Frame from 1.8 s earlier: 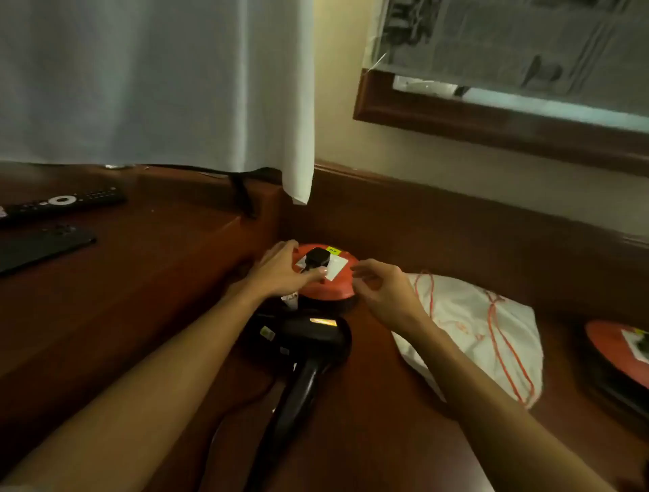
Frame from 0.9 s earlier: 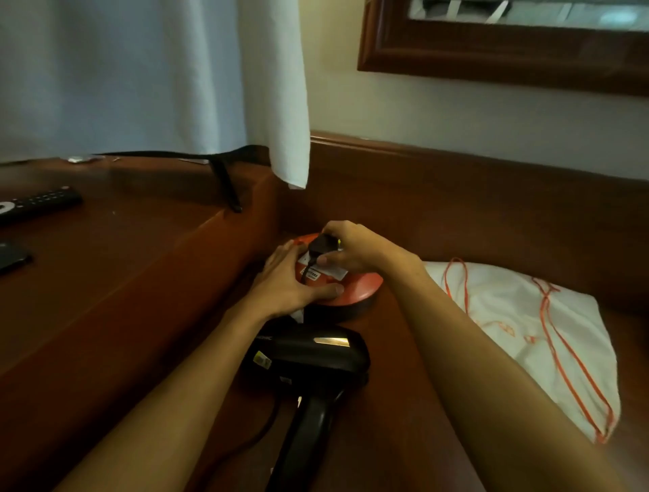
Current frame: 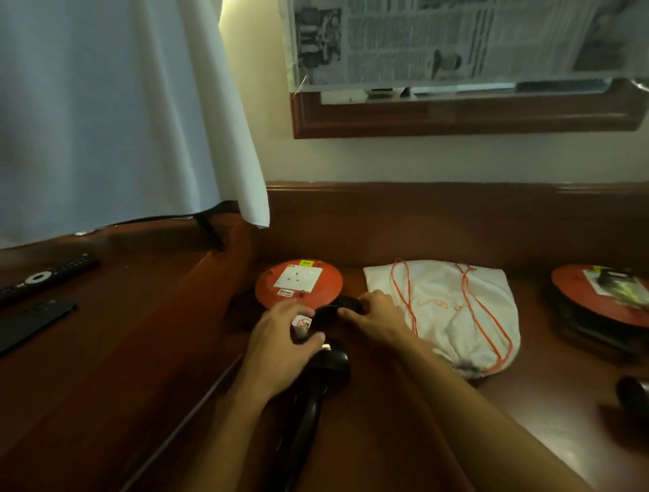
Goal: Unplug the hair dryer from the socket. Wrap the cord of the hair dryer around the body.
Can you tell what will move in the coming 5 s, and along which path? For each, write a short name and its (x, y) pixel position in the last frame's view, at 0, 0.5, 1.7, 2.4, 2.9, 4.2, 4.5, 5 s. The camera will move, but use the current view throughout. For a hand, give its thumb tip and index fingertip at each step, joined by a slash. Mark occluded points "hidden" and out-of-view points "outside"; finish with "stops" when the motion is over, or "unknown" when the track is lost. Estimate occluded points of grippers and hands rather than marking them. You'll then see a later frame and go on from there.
black hair dryer: (319, 373) (319, 373) (413, 267) (354, 291) (356, 316) (338, 372) (341, 375) (335, 374)
black power cord with plug: (345, 306) (248, 430) (248, 430) (248, 430) (248, 430) (315, 467) (322, 474) outside
left hand: (323, 333)/(316, 312) (327, 437)/(288, 377) (399, 318)/(421, 314) (394, 338)/(398, 328) outside/(454, 481) (404, 408)/(410, 366) (404, 396)/(410, 365) (387, 402)/(390, 365)
right hand: (336, 309)/(355, 316) (363, 388)/(366, 369) (419, 372)/(412, 349) (416, 347)/(406, 352) (425, 365)/(423, 344) (434, 394)/(422, 372) (425, 398)/(414, 373) (404, 403)/(401, 375)

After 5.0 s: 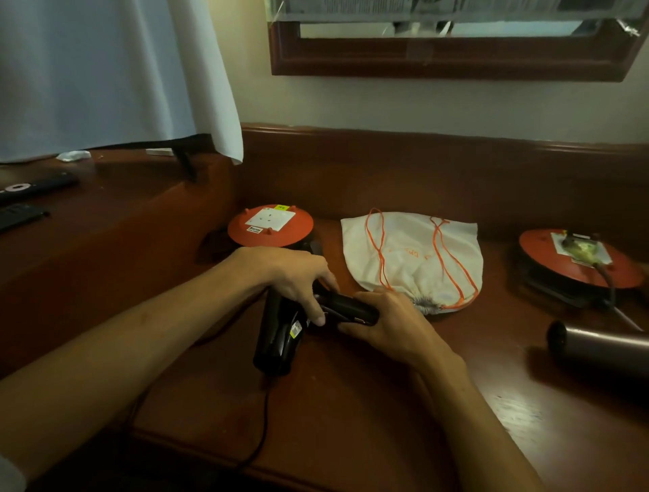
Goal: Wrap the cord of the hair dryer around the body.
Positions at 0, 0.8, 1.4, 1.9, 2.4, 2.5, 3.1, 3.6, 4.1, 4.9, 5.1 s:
black hair dryer: (296, 309) (304, 317) (305, 309) (296, 312) (291, 370) (293, 371) (301, 368) (314, 368) (295, 355) (299, 384) (297, 382)
black power cord with plug: (267, 406) (324, 412) (317, 425) (350, 344) (400, 429) (436, 358) (435, 418) (468, 382) (351, 395) (420, 375) (413, 377)
left hand: (323, 321)/(338, 296) (342, 313)/(345, 296) (339, 298)/(335, 283) (329, 296)/(330, 280) (336, 372)/(354, 339) (340, 377)/(360, 325) (347, 368)/(359, 331) (359, 377)/(383, 321) (325, 352)/(353, 319) (348, 393)/(372, 327) (347, 397)/(372, 350)
right hand: (340, 324)/(345, 304) (355, 315)/(377, 283) (335, 378)/(333, 368) (355, 355)/(345, 356) (376, 327)/(396, 337) (381, 329)/(404, 333) (413, 307)/(417, 321) (400, 304)/(389, 319) (365, 400)/(330, 377) (370, 336)/(376, 338) (360, 334)/(366, 347)

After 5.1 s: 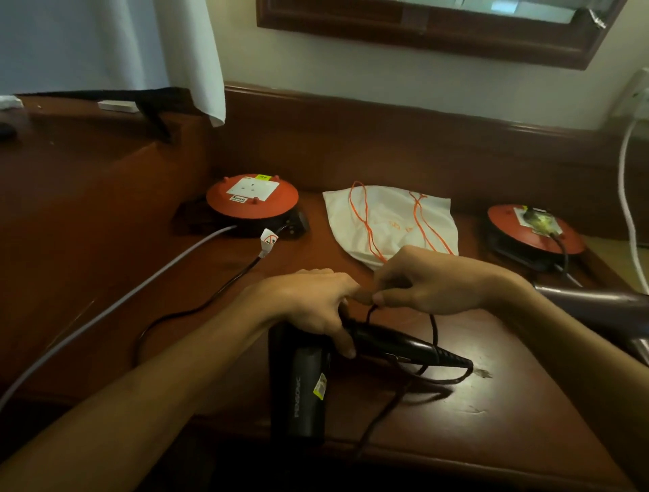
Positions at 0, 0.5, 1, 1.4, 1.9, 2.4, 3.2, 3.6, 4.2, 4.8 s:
black hair dryer: (306, 347) (310, 348) (310, 320) (311, 313) (309, 344) (307, 343) (288, 321) (292, 321) (303, 354) (299, 332)
black power cord with plug: (434, 330) (414, 306) (406, 313) (373, 319) (406, 368) (438, 351) (352, 339) (360, 335) (459, 347) (372, 325)
left hand: (359, 357)/(376, 313) (363, 350)/(369, 318) (356, 311)/(357, 284) (344, 301)/(348, 276) (351, 346)/(368, 322) (355, 351)/(376, 321) (326, 319)/(347, 292) (326, 313)/(345, 283) (352, 365)/(370, 320) (344, 333)/(364, 305)
right hand: (371, 296)/(376, 309) (419, 299)/(427, 314) (417, 322)/(401, 315) (377, 324)/(373, 333) (373, 325)/(393, 333) (390, 310)/(383, 318) (370, 351)/(348, 336) (367, 338)/(360, 350) (381, 304)/(405, 323) (386, 331)/(364, 336)

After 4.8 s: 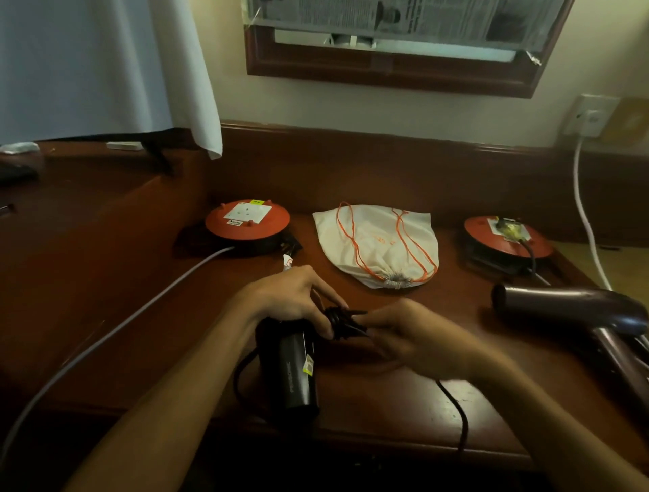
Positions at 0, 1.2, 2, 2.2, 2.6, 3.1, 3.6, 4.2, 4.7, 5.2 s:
black hair dryer: (292, 337) (279, 348) (286, 355) (287, 358) (286, 324) (278, 333) (285, 351) (280, 339) (280, 329) (275, 329)
black power cord with plug: (355, 325) (344, 337) (407, 332) (421, 321) (350, 313) (335, 322) (353, 317) (345, 323) (348, 298) (341, 326)
left hand: (332, 335)/(349, 310) (344, 325)/(334, 311) (354, 347)/(357, 319) (353, 342)/(353, 321) (332, 290)/(337, 282) (331, 305)/(336, 297) (356, 343)/(361, 306) (342, 316)/(352, 309) (338, 305)/(347, 297) (329, 291)/(339, 279)
right hand: (367, 329)/(348, 336) (357, 341)/(361, 336) (359, 308)/(350, 318) (366, 304)/(374, 308) (361, 319)/(334, 315) (355, 326)/(359, 335) (359, 302)/(359, 313) (376, 327)/(371, 334) (384, 282)/(381, 291) (363, 342)/(337, 320)

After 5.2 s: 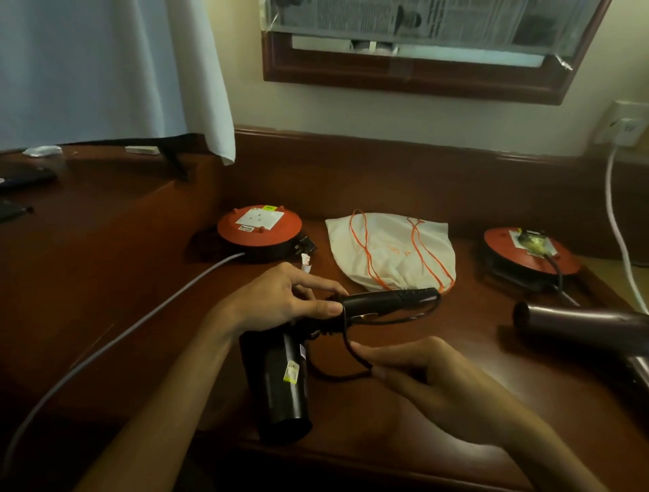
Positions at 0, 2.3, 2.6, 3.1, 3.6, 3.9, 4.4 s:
black hair dryer: (281, 343) (281, 370) (278, 371) (279, 381) (276, 369) (272, 361) (272, 356)
black power cord with plug: (350, 345) (360, 349) (355, 353) (356, 338) (348, 331) (343, 332) (344, 340)
left hand: (339, 305)/(350, 292) (351, 332)/(350, 318) (349, 340)/(352, 319) (360, 367)/(357, 330) (353, 335)/(358, 314) (346, 330)/(353, 312) (347, 326)/(354, 314)
right hand: (373, 363)/(346, 338) (383, 375)/(359, 355) (365, 369)/(362, 377) (357, 313)/(376, 324) (359, 321)/(350, 323) (352, 357)/(329, 323) (373, 389)/(337, 338)

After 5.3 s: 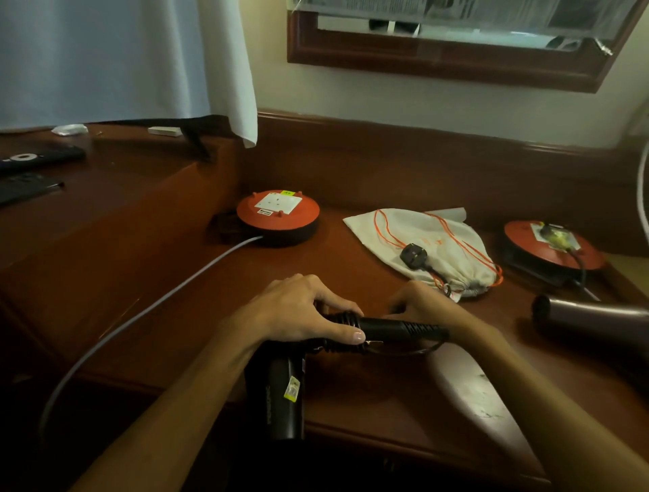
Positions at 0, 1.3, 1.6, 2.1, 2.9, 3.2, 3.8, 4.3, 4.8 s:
black hair dryer: (284, 353) (295, 350) (298, 368) (303, 368) (311, 337) (303, 334) (301, 332) (298, 334) (302, 343)
black power cord with plug: (353, 330) (355, 318) (361, 330) (379, 333) (376, 301) (364, 301) (361, 293) (360, 299) (359, 299)
left hand: (366, 333)/(367, 314) (357, 302)/(364, 289) (382, 339)/(377, 327) (395, 345)/(382, 330) (386, 300)/(381, 285) (386, 302)/(380, 285) (374, 302)/(373, 281) (382, 314)/(380, 290) (400, 329)/(373, 283)
right hand: (376, 319)/(403, 324) (378, 335)/(386, 357) (393, 345)/(403, 349) (387, 308)/(399, 329) (396, 306)/(382, 305) (391, 330)/(366, 303) (406, 322)/(404, 316) (391, 327)/(379, 290) (378, 287)/(362, 281)

